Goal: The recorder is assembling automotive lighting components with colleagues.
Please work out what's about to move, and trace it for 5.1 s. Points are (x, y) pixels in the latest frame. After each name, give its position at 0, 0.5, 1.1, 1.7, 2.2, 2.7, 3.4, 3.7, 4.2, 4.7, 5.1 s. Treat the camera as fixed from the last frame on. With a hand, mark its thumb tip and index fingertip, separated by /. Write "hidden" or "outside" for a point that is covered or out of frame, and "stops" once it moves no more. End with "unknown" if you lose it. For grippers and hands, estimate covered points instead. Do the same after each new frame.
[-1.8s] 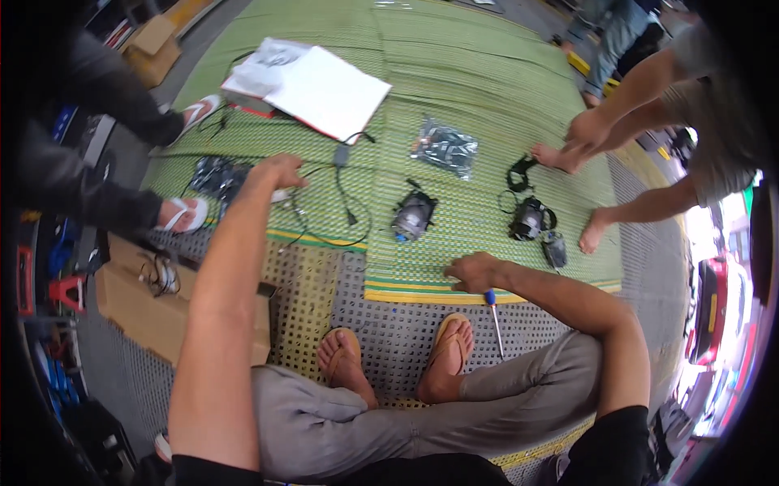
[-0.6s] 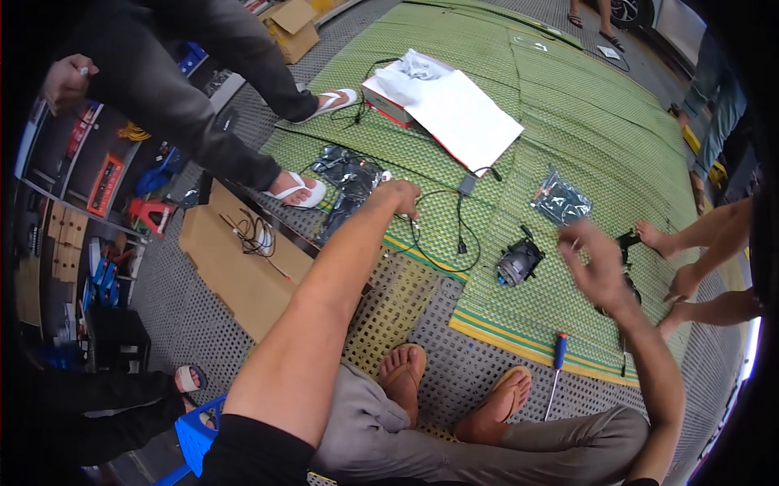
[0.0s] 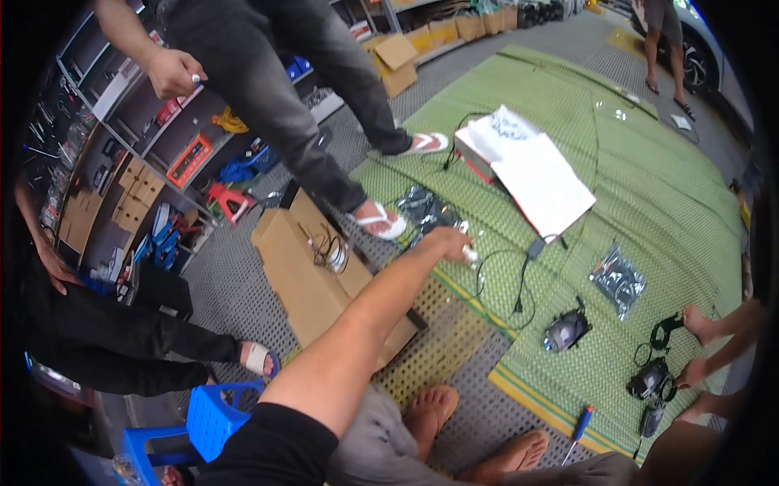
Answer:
left hand: (464, 265)/(463, 249) (444, 261)/(441, 249) (450, 263)/(447, 248) (447, 260)/(446, 240) (461, 252)/(460, 236) (459, 247)/(459, 232) (438, 246)/(435, 230) (445, 246)/(444, 232) (443, 250)/(440, 233) (450, 252)/(449, 233) (449, 253)/(447, 234)
right hand: (477, 395)/(465, 372) (454, 389)/(441, 376) (447, 397)/(438, 393) (510, 401)/(496, 399) unknown

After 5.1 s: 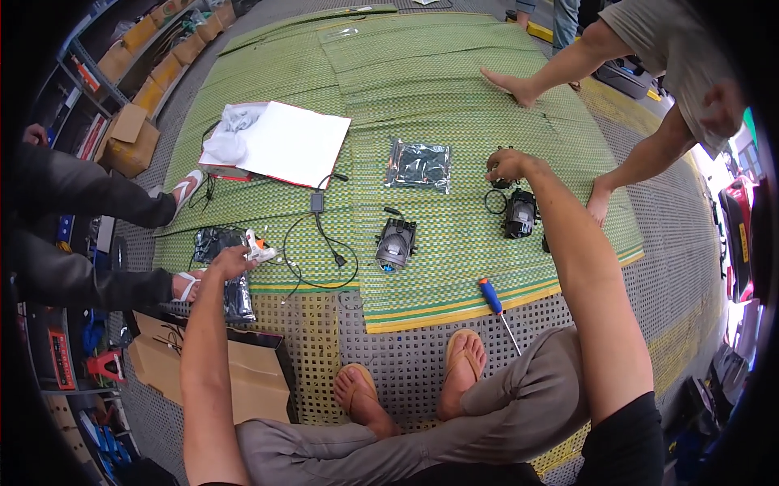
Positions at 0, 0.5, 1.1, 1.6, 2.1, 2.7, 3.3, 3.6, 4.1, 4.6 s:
grey finned projector lamp: (394, 244) (394, 244) (392, 236) (370, 208) (367, 236) (347, 228) (339, 214) (355, 220) (381, 210) (400, 243)
black mounting bracket with prongs: (399, 226) (399, 226) (402, 212) (404, 199) (401, 229) (382, 224) (372, 215) (382, 213) (408, 203) (416, 229)
left hand: (256, 265)/(245, 251) (250, 272)/(239, 257) (259, 266)/(248, 248) (373, 208)/(366, 195) (371, 257)/(353, 216) (319, 237)/(338, 218) (294, 213)/(326, 200) (351, 226)/(334, 219) (371, 209)/(361, 207) (398, 250)/(370, 248)
right hand: (486, 178)/(490, 167) (443, 232)/(392, 207) (419, 242)/(379, 216) (403, 236)/(379, 163) (402, 259)/(385, 183) (383, 264)/(374, 188) (375, 257)/(383, 164) (394, 224)/(422, 220) (430, 213)/(433, 196) (436, 235)/(449, 230)

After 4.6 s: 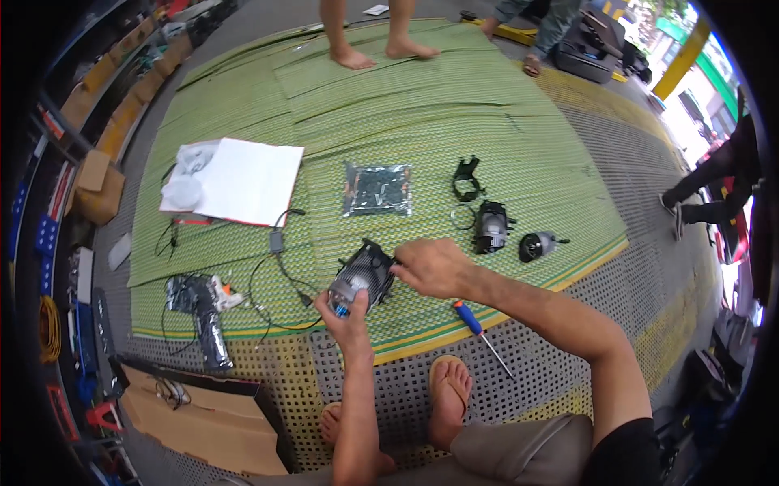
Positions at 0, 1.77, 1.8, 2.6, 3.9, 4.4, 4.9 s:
grey finned projector lamp: (360, 281) (372, 291) (372, 291) (371, 290) stops
left hand: (358, 289)/(332, 287) (386, 300)/(351, 297) stops
right hand: (396, 269)/(411, 260) (409, 278)/(408, 265) (410, 279)/(408, 267) (406, 276)/(418, 265) (409, 273)/(406, 259) (414, 274)/(407, 262) (407, 271)/(406, 258)

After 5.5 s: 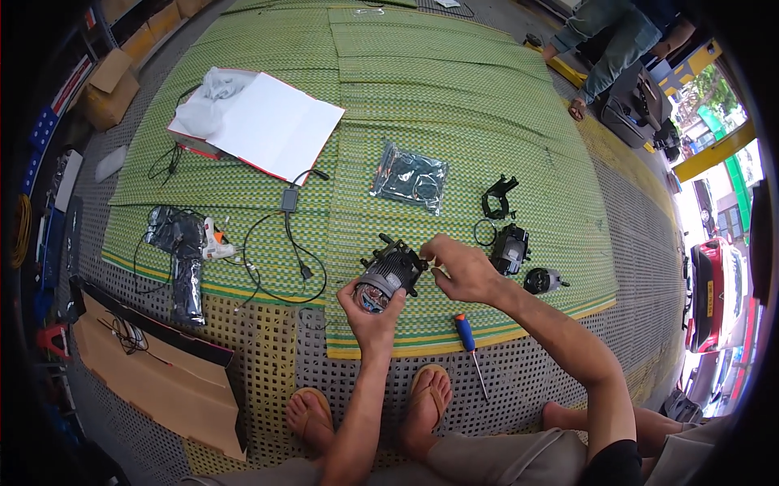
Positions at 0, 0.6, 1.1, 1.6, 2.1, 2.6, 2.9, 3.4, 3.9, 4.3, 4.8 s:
right hand: (427, 271)/(433, 259) (431, 274)/(432, 257) (424, 271)/(430, 256) (425, 271)/(436, 258) (427, 268)/(435, 258) (431, 264)/(453, 262) (435, 251)/(437, 241) (415, 266)/(429, 254) (436, 269)/(429, 258) (420, 269)/(435, 264) (421, 271)/(431, 261)

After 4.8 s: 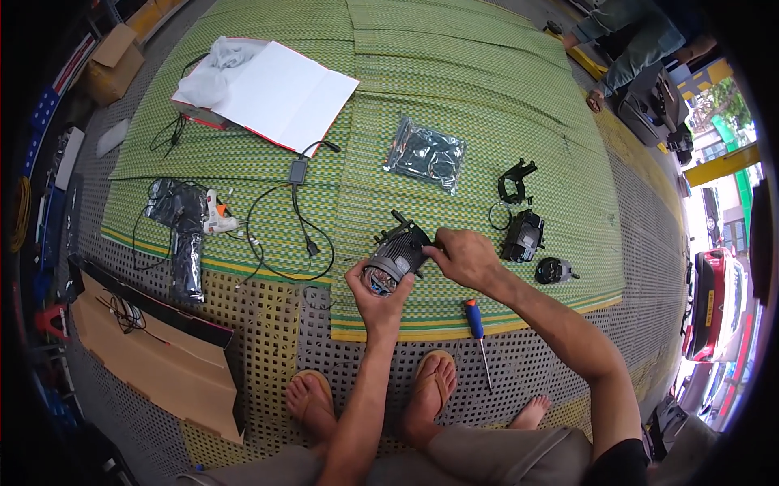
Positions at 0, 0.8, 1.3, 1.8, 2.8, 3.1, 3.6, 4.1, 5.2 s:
grey finned projector lamp: (393, 259) (387, 261) (385, 262) (390, 264) (386, 265) (379, 273) (363, 276) (376, 279) (318, 273)
black mounting bracket with prongs: (410, 234) (414, 240) (410, 241) (409, 243) (407, 244) (415, 238) (439, 214) stops
black ring mounting bracket: (515, 182) (515, 182) (515, 182) (515, 182) (515, 182) (515, 182) (515, 182) (515, 182) (468, 305)
left hand: (409, 276)/(369, 261) (399, 277)/(359, 263) (395, 276)/(355, 264) (404, 281)/(368, 268) (394, 279)/(362, 269) (371, 283)/(349, 271) (350, 285)/(332, 262) (379, 284)/(355, 262) (268, 271)/(320, 238)
right hand: (435, 252)/(446, 242) (434, 256)/(434, 243) (426, 256)/(433, 247) (431, 283)/(407, 266) (419, 252)/(423, 235) (424, 242)/(432, 237) (440, 220)/(448, 217) (503, 241)/(510, 231) (459, 329)/(466, 305)

